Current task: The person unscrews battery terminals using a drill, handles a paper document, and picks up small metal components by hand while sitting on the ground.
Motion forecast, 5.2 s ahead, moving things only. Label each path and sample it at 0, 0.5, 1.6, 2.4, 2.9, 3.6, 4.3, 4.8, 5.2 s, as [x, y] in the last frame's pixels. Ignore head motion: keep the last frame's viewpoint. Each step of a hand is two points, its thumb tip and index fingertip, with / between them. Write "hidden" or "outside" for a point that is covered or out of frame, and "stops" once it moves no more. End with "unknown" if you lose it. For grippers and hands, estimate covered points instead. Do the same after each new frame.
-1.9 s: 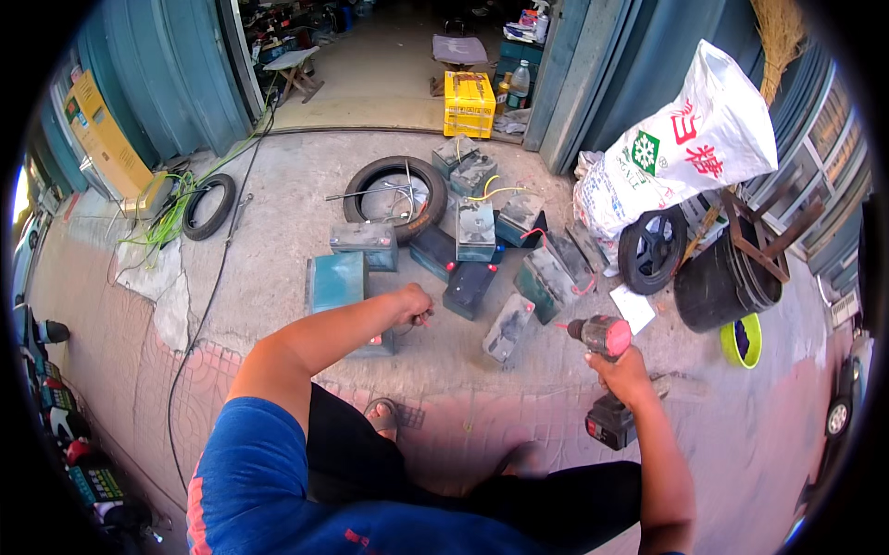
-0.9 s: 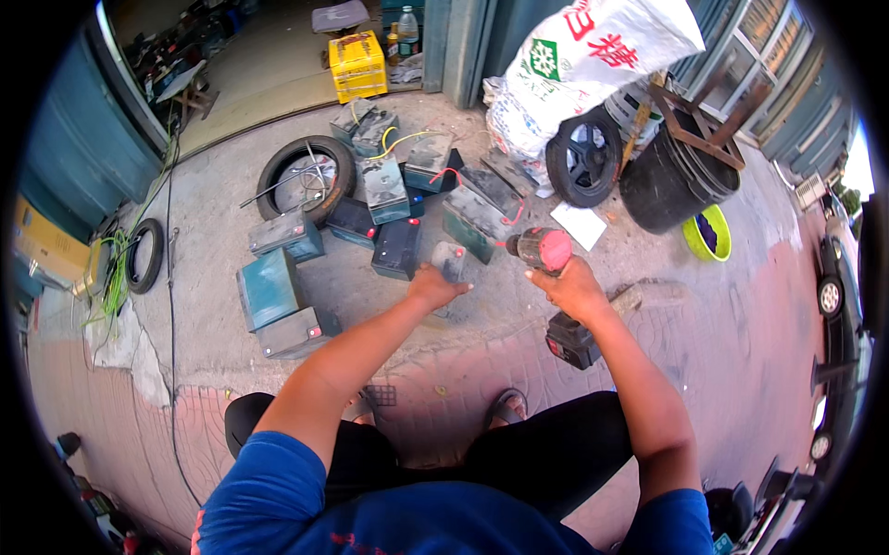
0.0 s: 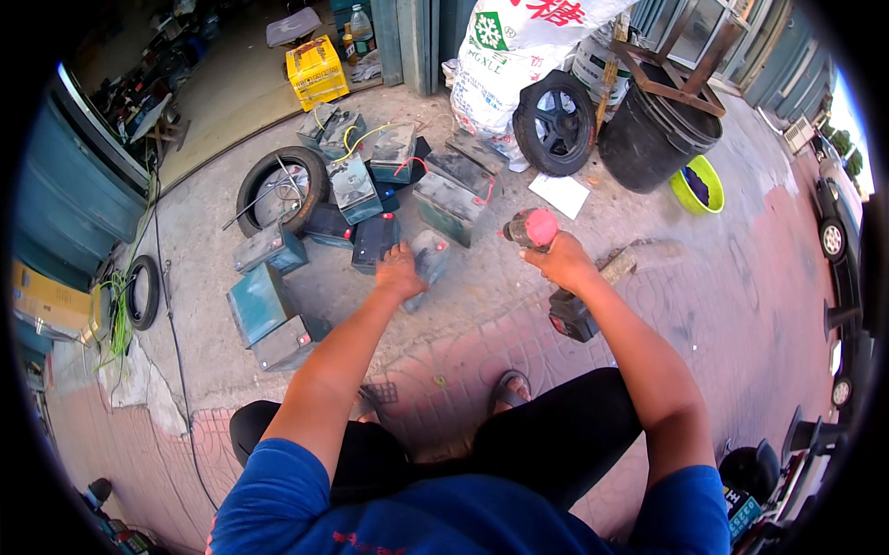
red and black cordless drill: [546, 253] [558, 256] [539, 256] [552, 216] [554, 207] [527, 171] [530, 172] [526, 172] [530, 160]
left hand: [426, 288]/[402, 244] [394, 287]/[382, 240] [338, 421]/[339, 419] [341, 438]/[345, 434] [295, 414]/[304, 409] [463, 240]/[456, 212] [464, 243]/[460, 215] [464, 243]/[457, 215] [476, 199]/[474, 181]
right hand: [523, 258]/[536, 251] [537, 260]/[552, 258] [518, 261]/[534, 258] [534, 220]/[545, 220] [536, 208]/[546, 203] [505, 176]/[519, 175] [510, 178]/[522, 182] [506, 178]/[518, 183] [509, 163]/[517, 167]

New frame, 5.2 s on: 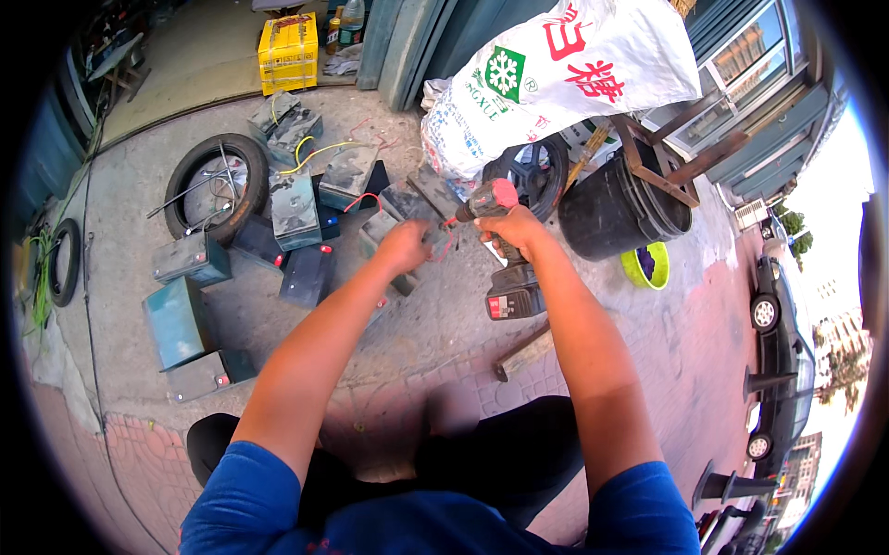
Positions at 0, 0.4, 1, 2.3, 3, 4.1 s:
red and black cordless drill: [499, 225] [492, 206] [484, 214] [494, 212] stops
left hand: [428, 249]/[430, 228] [433, 237]/[439, 213] [436, 237]/[437, 214] [442, 232]/[441, 220] stops

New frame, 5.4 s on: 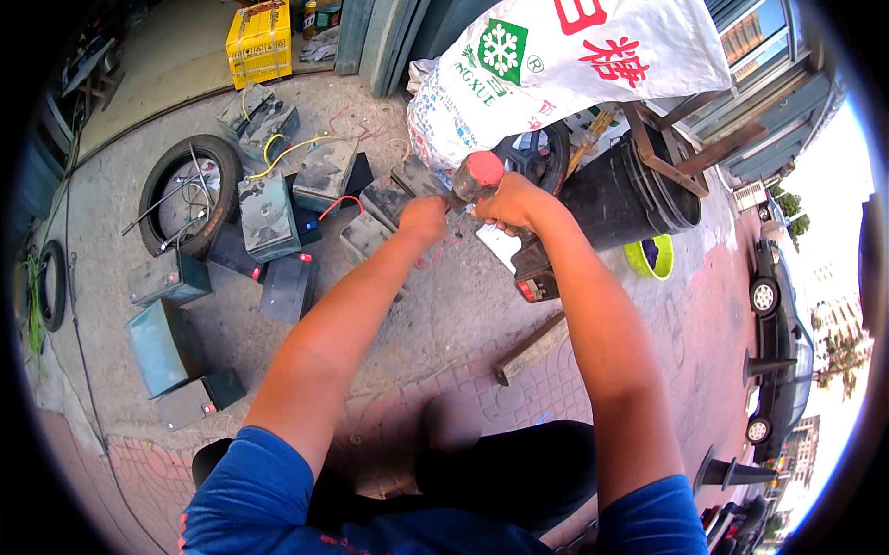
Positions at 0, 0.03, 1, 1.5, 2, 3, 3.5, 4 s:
red and black cordless drill: [490, 197] [490, 198] [554, 253] [542, 299] [510, 325] [487, 307] [493, 323] [489, 298]
short red wire: [446, 241] [444, 241] [429, 244] [429, 236] [364, 246] hidden hidden hidden
left hand: [434, 218]/[436, 212] [437, 219]/[439, 214] [435, 216]/[432, 209] [413, 219]/[420, 223] [343, 234]/[343, 238] [256, 229]/[241, 222] [297, 222]/[231, 213] [325, 220]/[310, 191]
right hand: [471, 214]/[489, 220] [473, 216]/[491, 222] [533, 259]/[540, 249] [511, 319]/[512, 294] [481, 346]/[489, 320] [461, 322]/[465, 287] [469, 339]/[478, 311] [464, 311]/[478, 293]

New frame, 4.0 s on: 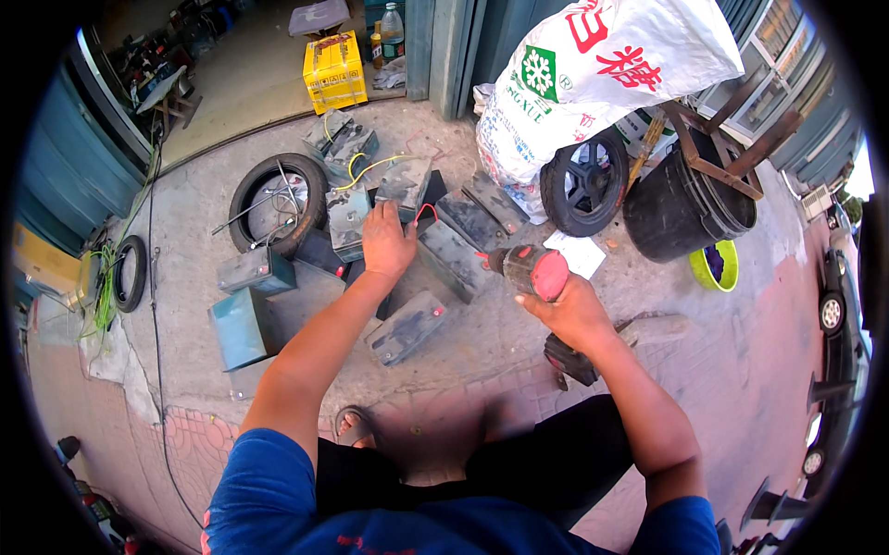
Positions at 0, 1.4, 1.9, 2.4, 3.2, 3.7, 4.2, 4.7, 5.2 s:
red and black cordless drill: [545, 291] [493, 232] [495, 235] [476, 201] [470, 203] [491, 219] [542, 258] [579, 296] [581, 288]
left hand: [408, 226]/[395, 201] [438, 266]/[439, 223] [439, 263]/[438, 223] [439, 265]/[441, 226] [443, 234]/[446, 223] [445, 228]/[445, 223] [461, 246]/[462, 238] [479, 257]/[473, 252] [482, 260]/[472, 253]
right hand: [521, 300]/[536, 287] [467, 240]/[486, 241] [472, 244]/[490, 244] [460, 220]/[480, 223] [459, 225]/[476, 225] [469, 235]/[488, 239] [519, 274]/[532, 267] [555, 311]/[568, 297] [558, 297]/[568, 285]

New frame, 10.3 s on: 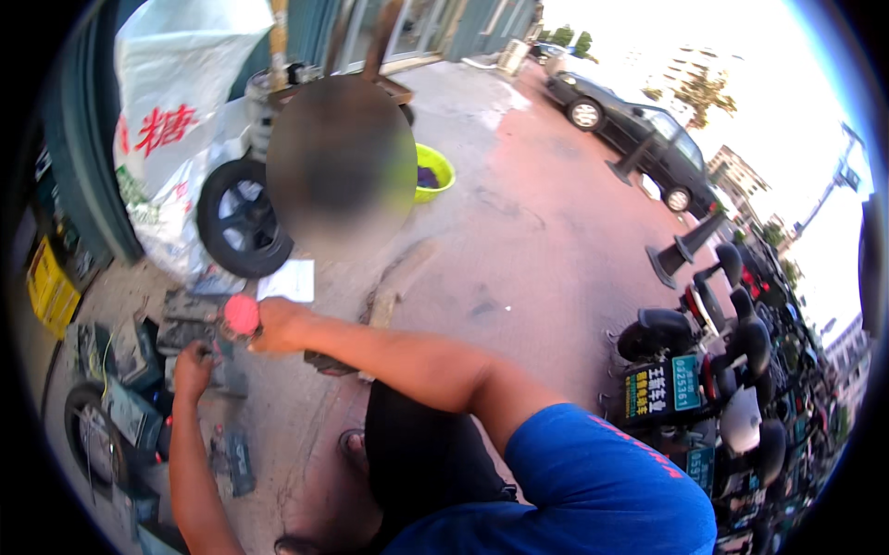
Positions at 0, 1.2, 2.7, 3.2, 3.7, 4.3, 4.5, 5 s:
red and black cordless drill: [257, 326] [255, 341] [222, 330] [217, 326] [224, 318] stops
left hand: [211, 358]/[208, 353] [221, 362]/[223, 352] [240, 378]/[219, 353] [238, 376]/[220, 353] [240, 375]/[223, 351] [248, 384]/[198, 361] stops
right hand: [254, 351]/[258, 329] [246, 361]/[254, 344] [228, 345]/[238, 341] [228, 339]/[238, 330] [231, 336]/[237, 326] [229, 333]/[225, 318] [227, 330]/[224, 315] [229, 335]/[232, 321]

